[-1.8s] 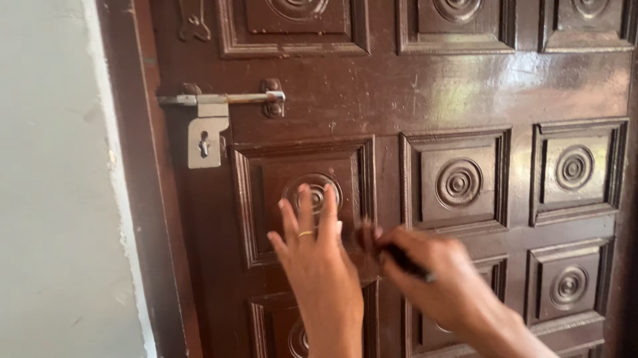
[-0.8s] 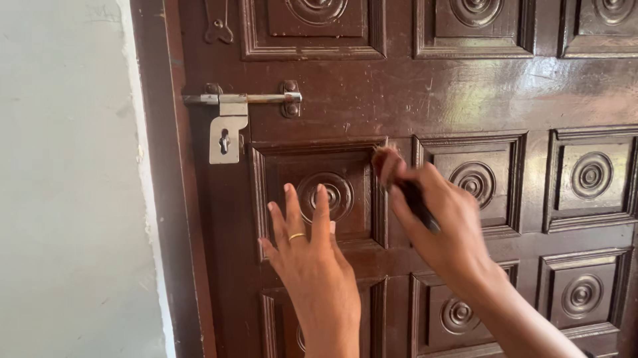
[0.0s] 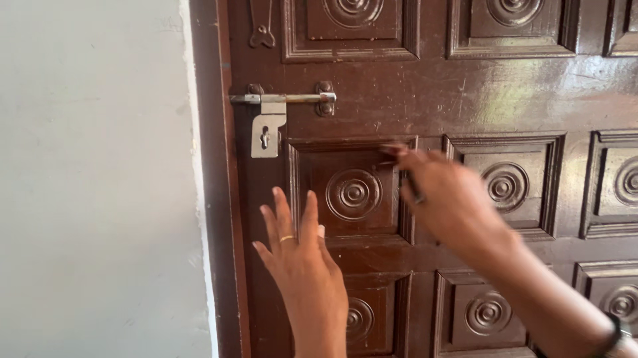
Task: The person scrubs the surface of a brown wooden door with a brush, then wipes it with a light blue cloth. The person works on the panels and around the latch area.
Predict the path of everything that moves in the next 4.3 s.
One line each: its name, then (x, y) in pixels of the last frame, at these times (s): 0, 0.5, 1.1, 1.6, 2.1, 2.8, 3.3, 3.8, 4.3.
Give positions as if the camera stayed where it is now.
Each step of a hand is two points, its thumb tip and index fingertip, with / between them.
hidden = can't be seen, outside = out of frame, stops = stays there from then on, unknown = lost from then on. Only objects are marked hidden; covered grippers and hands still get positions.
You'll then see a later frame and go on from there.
paintbrush with black handle: (405, 169) (323, 236) (325, 234) (311, 241) (323, 233) (362, 238) (329, 231) (400, 245) (327, 274)
left hand: (314, 235)/(311, 195) (282, 259)/(278, 220) (266, 260)/(268, 235) (274, 258)/(274, 233) (274, 259)/(276, 234) (296, 247)/(301, 224) (305, 247)/(304, 220) (347, 251)/(346, 215) (280, 257)/(277, 233)
right hand: (407, 179)/(400, 148) (320, 252)/(322, 238) (325, 245)/(312, 238) (316, 255)/(304, 239) (316, 243)/(304, 235) (360, 245)/(354, 246) (340, 235)/(344, 244) (395, 254)/(389, 253) (322, 279)/(319, 265)

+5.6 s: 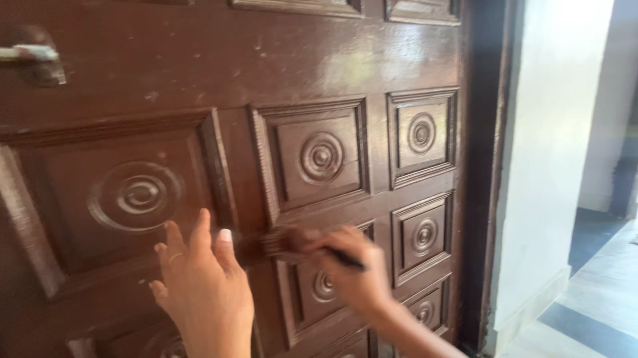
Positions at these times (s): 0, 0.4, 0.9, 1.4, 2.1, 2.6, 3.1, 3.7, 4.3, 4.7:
paintbrush with black handle: (311, 246) (442, 203) (368, 235) (435, 196) (480, 109) (509, 126) (407, 64) (440, 47) (535, 33) (503, 154)
left hand: (224, 234)/(203, 215) (358, 222)/(344, 192) (327, 209)/(307, 184) (352, 227)/(340, 195) (420, 154)/(416, 127) (421, 120)/(420, 94) (397, 26)/outside (417, 3)/outside (461, 35)/(460, 6) (495, 93)/(498, 65)
right hand: (318, 258)/(314, 250) (435, 202)/(433, 199) (368, 241)/(362, 235) (432, 198)/(428, 192) (472, 115)/(468, 108) (504, 124)/(499, 126) (407, 71)/(403, 59) (444, 60)/(428, 53) (530, 34)/(524, 35) (512, 154)/(505, 152)

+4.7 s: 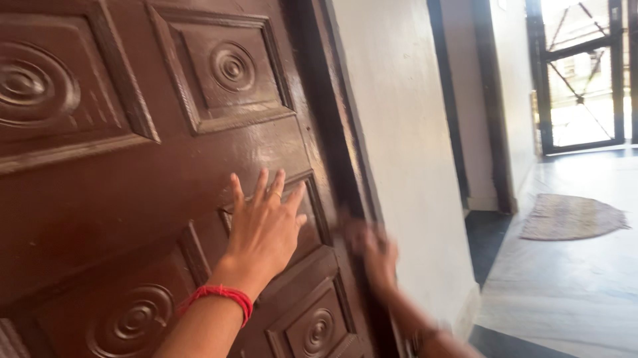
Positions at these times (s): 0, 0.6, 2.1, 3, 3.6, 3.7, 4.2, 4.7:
paintbrush with black handle: (361, 234) (314, 168) outside outside (209, 175) (229, 153) hidden hidden
left hand: (301, 216)/(302, 181) (245, 212)/(245, 169) unknown
right hand: (368, 234)/(364, 230) (323, 162)/(316, 159) outside outside (203, 180)/(198, 171) (211, 156)/(208, 147) unknown

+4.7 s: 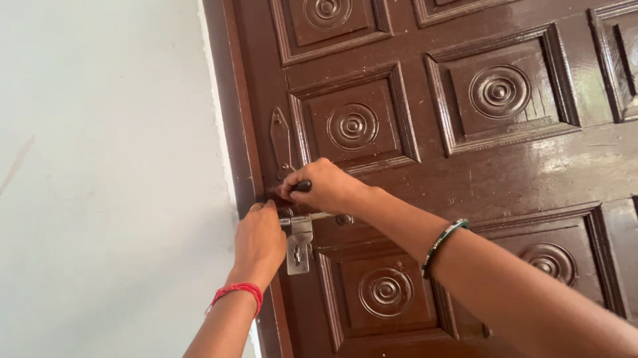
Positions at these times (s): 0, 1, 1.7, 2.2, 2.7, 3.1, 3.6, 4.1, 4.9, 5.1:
paintbrush with black handle: (287, 189) (339, 259) (394, 208) (376, 257) (418, 239) (408, 256) (394, 282) (388, 199) (454, 167) (355, 200)
left hand: (274, 229)/(272, 209) (308, 246)/(291, 207) (326, 227)/(323, 186) (325, 218)/(323, 181) (313, 220)/(319, 183) (319, 227)/(326, 193) (366, 220)/(370, 185) (317, 213)/(320, 178) (324, 206)/(336, 175) (313, 204)/(316, 174)
right hand: (289, 194)/(282, 191) (356, 292)/(344, 274) (406, 216)/(396, 210) (375, 264)/(369, 258) (414, 248)/(409, 239) (404, 263)/(398, 254) (386, 282)/(385, 271) (382, 218)/(375, 207) (452, 190)/(468, 180) (357, 233)/(346, 224)

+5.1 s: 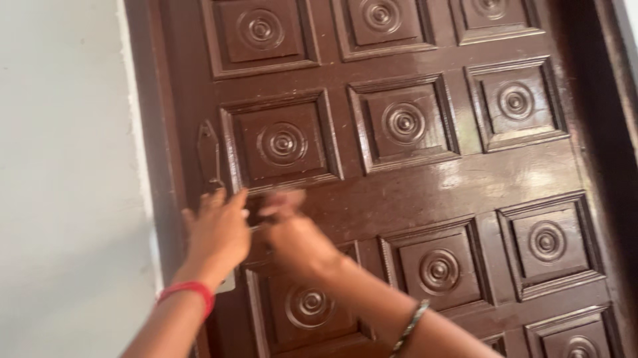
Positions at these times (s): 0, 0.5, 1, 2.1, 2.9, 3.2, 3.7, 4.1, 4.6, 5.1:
paintbrush with black handle: (277, 214) (442, 179) (353, 249) (245, 349) (281, 356) (357, 339) outside outside outside outside
left hand: (235, 218)/(240, 187) (335, 206)/(338, 176) (313, 244)/(325, 212) (173, 316)/(194, 262) (255, 298)/(254, 257) (278, 309)/(287, 269) (275, 334)/(281, 296) outside outside outside
right hand: (279, 245)/(268, 237) (445, 191)/(435, 190) (349, 291)/(340, 270) outside outside (362, 352)/(351, 336) outside outside outside outside

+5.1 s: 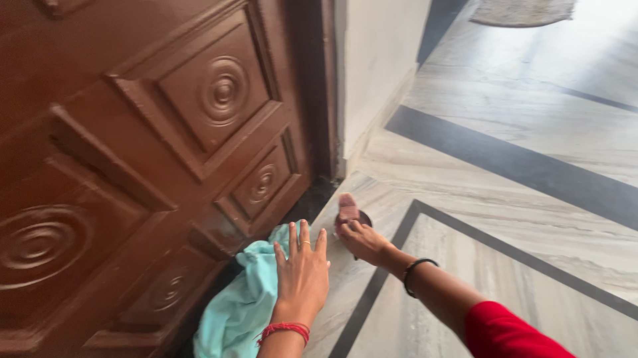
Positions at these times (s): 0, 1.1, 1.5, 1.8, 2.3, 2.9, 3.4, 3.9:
light blue cloth: (244, 298) hidden hidden hidden outside hidden hidden outside

